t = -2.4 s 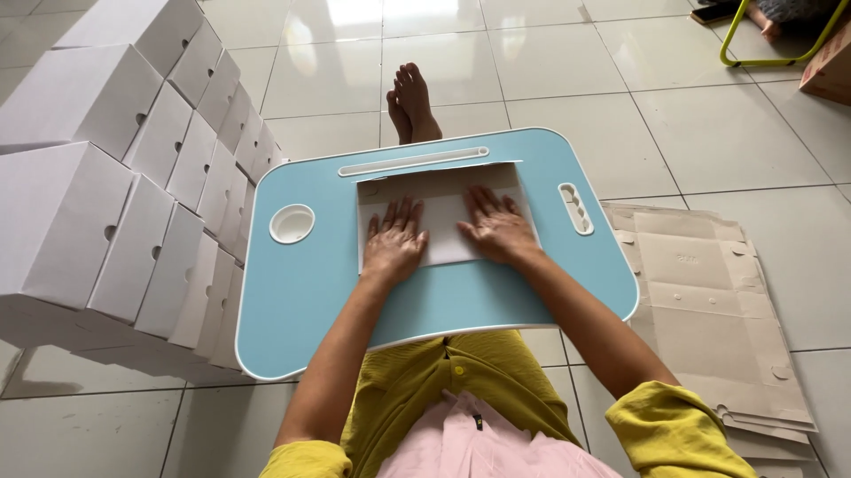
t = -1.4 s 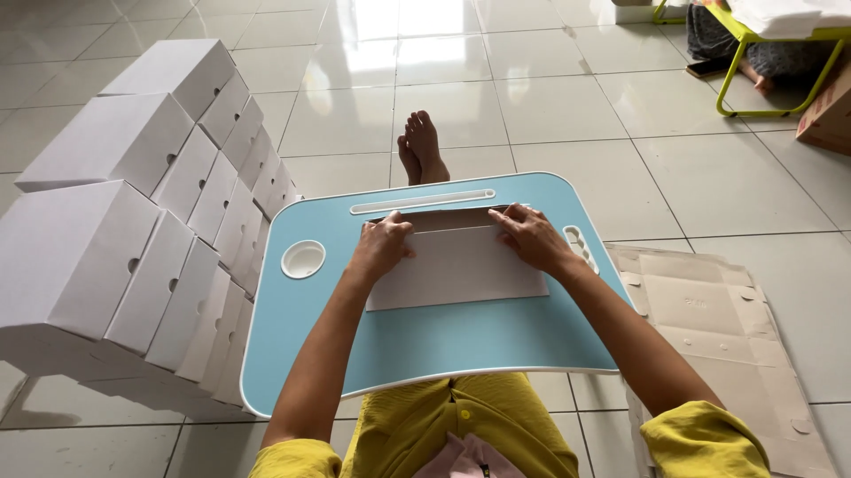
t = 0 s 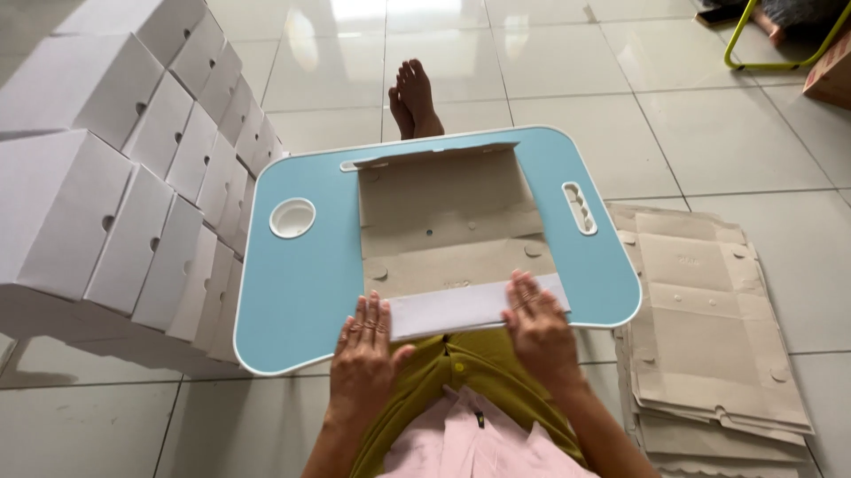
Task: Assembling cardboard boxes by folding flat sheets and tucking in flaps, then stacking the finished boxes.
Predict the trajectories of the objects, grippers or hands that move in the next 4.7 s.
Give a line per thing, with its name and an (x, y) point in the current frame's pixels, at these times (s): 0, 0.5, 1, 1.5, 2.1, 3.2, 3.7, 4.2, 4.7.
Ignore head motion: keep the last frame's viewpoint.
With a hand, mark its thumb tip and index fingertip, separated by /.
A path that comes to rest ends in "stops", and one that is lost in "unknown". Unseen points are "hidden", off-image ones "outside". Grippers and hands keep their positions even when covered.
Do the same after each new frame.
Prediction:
left hand: (409, 343)/(385, 304) (394, 338)/(361, 303) (380, 345)/(361, 321) (373, 352)/(371, 356) (450, 375)/(450, 350) (453, 371)/(502, 332) (444, 338)/(441, 296) (348, 310)/(358, 289) (475, 294)/(463, 263)
right hand: (505, 312)/(513, 287) (529, 312)/(558, 272) (552, 317)/(573, 273) (559, 326)/(561, 329) (506, 362)/(494, 344) (526, 251)/(523, 229) (471, 283)/(476, 253) (471, 283)/(477, 253) (486, 278)/(475, 260)

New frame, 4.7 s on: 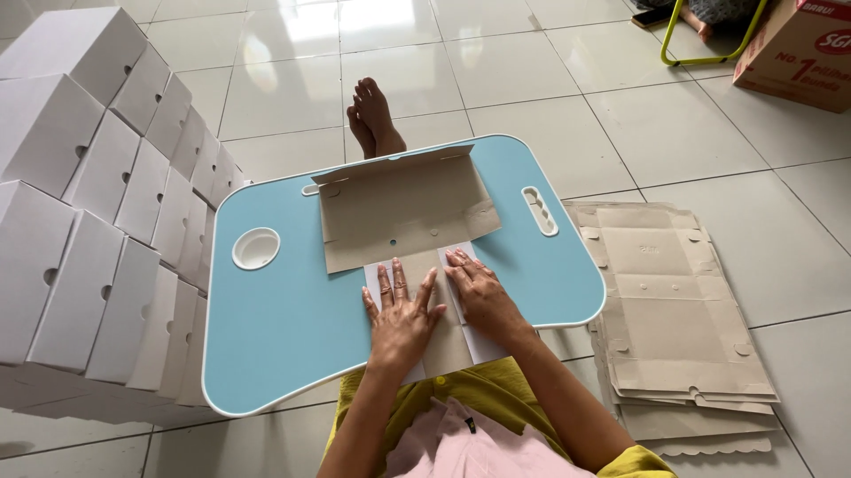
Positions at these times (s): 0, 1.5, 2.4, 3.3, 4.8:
left hand: (444, 302)/(431, 272) (371, 260)/(381, 233) (366, 233)/(369, 226) (383, 240)/(385, 222) (343, 210)/(338, 189)
right hand: (455, 285)/(443, 267) (434, 261)/(434, 236) (440, 235)/(438, 238) (440, 196)/(437, 186) (423, 213)/(422, 191)

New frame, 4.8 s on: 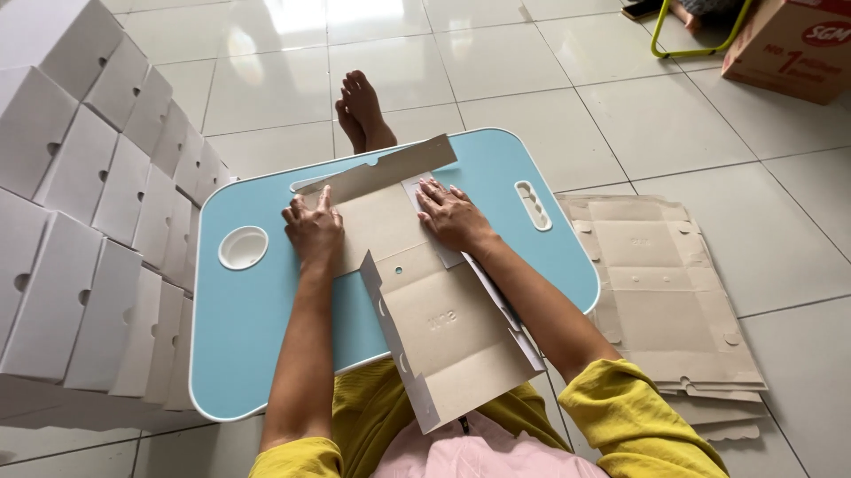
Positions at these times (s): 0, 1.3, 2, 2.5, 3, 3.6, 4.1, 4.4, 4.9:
white and tan folding cardboard box: (416, 270) (411, 266) (411, 264) (412, 262) (406, 270) (412, 265) (412, 264) (410, 260) (402, 254)
left hand: (333, 213)/(327, 191) (356, 218)/(344, 203) (361, 214)/(325, 157) (382, 191)/(358, 170) (298, 242)/(280, 212) (398, 396)/(393, 386) (392, 390)/(393, 369) (381, 363)/(377, 340) (356, 346)/(355, 337)
right hand: (417, 215)/(416, 192) (426, 186)/(449, 138) (423, 185)/(423, 138) (412, 178)/(415, 160) (467, 227)/(456, 189) (489, 382)/(485, 355) (483, 381)/(479, 365) (482, 354)/(473, 342) (490, 307)/(491, 300)

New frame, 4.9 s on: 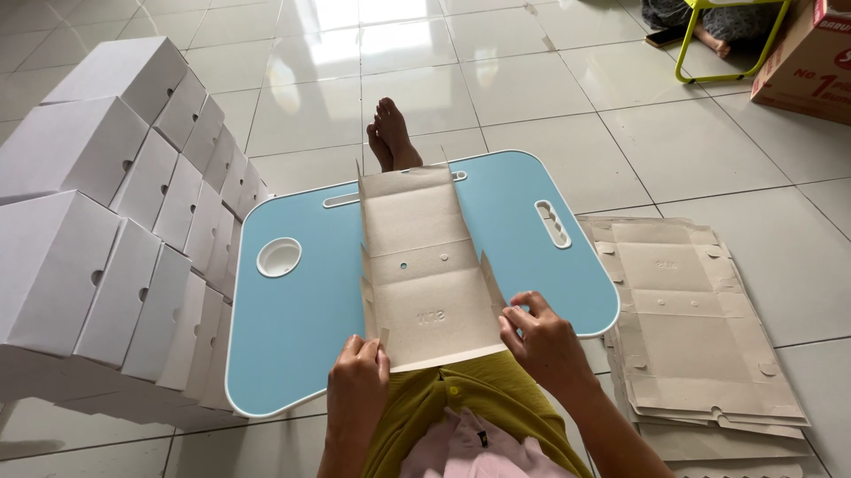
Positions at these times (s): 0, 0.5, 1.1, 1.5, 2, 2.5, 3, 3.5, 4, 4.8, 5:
white and tan folding cardboard box: (424, 268) (421, 272) (409, 273) (407, 272) (405, 272) (402, 270) (409, 271) (428, 272) (444, 270) stops
left hand: (378, 354)/(377, 345) (383, 340)/(370, 307) (483, 356)/(478, 335) (477, 351)/(472, 330) (474, 357)/(474, 327) (469, 361)/(471, 328) (486, 359)/(491, 321) (366, 331)/(365, 297) (417, 362)/(412, 337) (439, 371)/(416, 336) (436, 370)/(415, 338)
right hand: (508, 321)/(509, 314) (498, 324)/(500, 327) (489, 332)/(485, 331) (495, 337)/(489, 321) (489, 335)/(486, 322) (487, 332)/(491, 310) (491, 328)/(482, 322) (510, 318)/(506, 310) (427, 396)/(427, 359) (448, 374)/(444, 355) (447, 374)/(446, 357)

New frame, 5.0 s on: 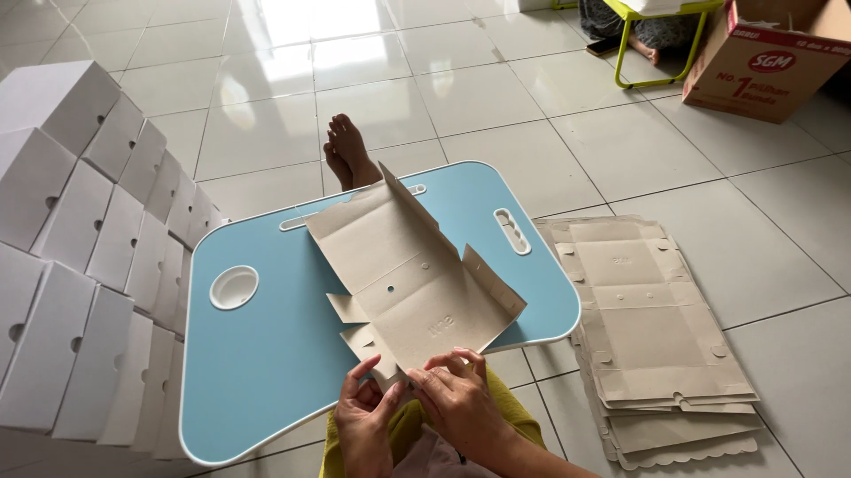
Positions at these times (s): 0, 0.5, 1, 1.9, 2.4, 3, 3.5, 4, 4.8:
white and tan folding cardboard box: (410, 281) (408, 281) (402, 280) (399, 274) (386, 283) (374, 279) (380, 275) (381, 270) (394, 265)
left hand: (403, 388)/(379, 357) (389, 386)/(353, 354) (379, 380)/(362, 358) outside (494, 277)/(511, 256) (418, 262)/(420, 249) (426, 275)/(429, 265) (437, 278)/(438, 266) (333, 356)/(308, 310)
right hand: (413, 391)/(410, 374) (409, 391)/(403, 373) (396, 404)/(385, 382) (466, 267)/(467, 264) (448, 279)/(450, 285) (448, 266)/(444, 275) (441, 266)/(446, 274) (444, 260)/(446, 274) (453, 253)/(451, 245)

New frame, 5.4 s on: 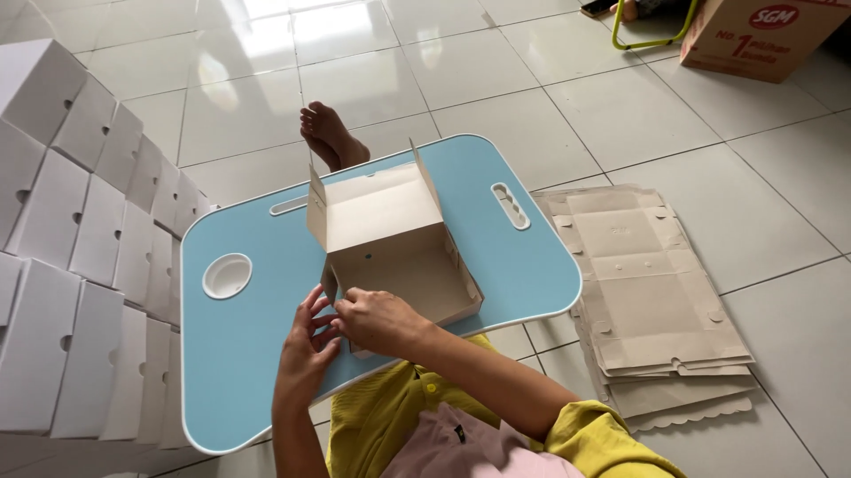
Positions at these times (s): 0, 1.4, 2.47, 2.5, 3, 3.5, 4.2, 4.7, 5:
white and tan folding cardboard box: (391, 248) (400, 258) (424, 254) (424, 254) (419, 260) (421, 256) (417, 259) (407, 263) (401, 266)
left hand: (345, 342)/(321, 286) (335, 309)/(327, 306) (384, 328)/(355, 293) (384, 329)/(357, 294) (367, 307)/(355, 292) (378, 303)/(361, 291) (373, 308)/(358, 294) (354, 299)/(353, 302) (317, 294)/(313, 291)
right hand: (337, 323)/(347, 314) (382, 372)/(370, 363) (368, 295)/(377, 302) (370, 297)/(377, 301) (398, 305)/(382, 288) (399, 309)/(386, 294) (386, 321)/(375, 301) (365, 325)/(363, 316) (431, 238)/(416, 222)

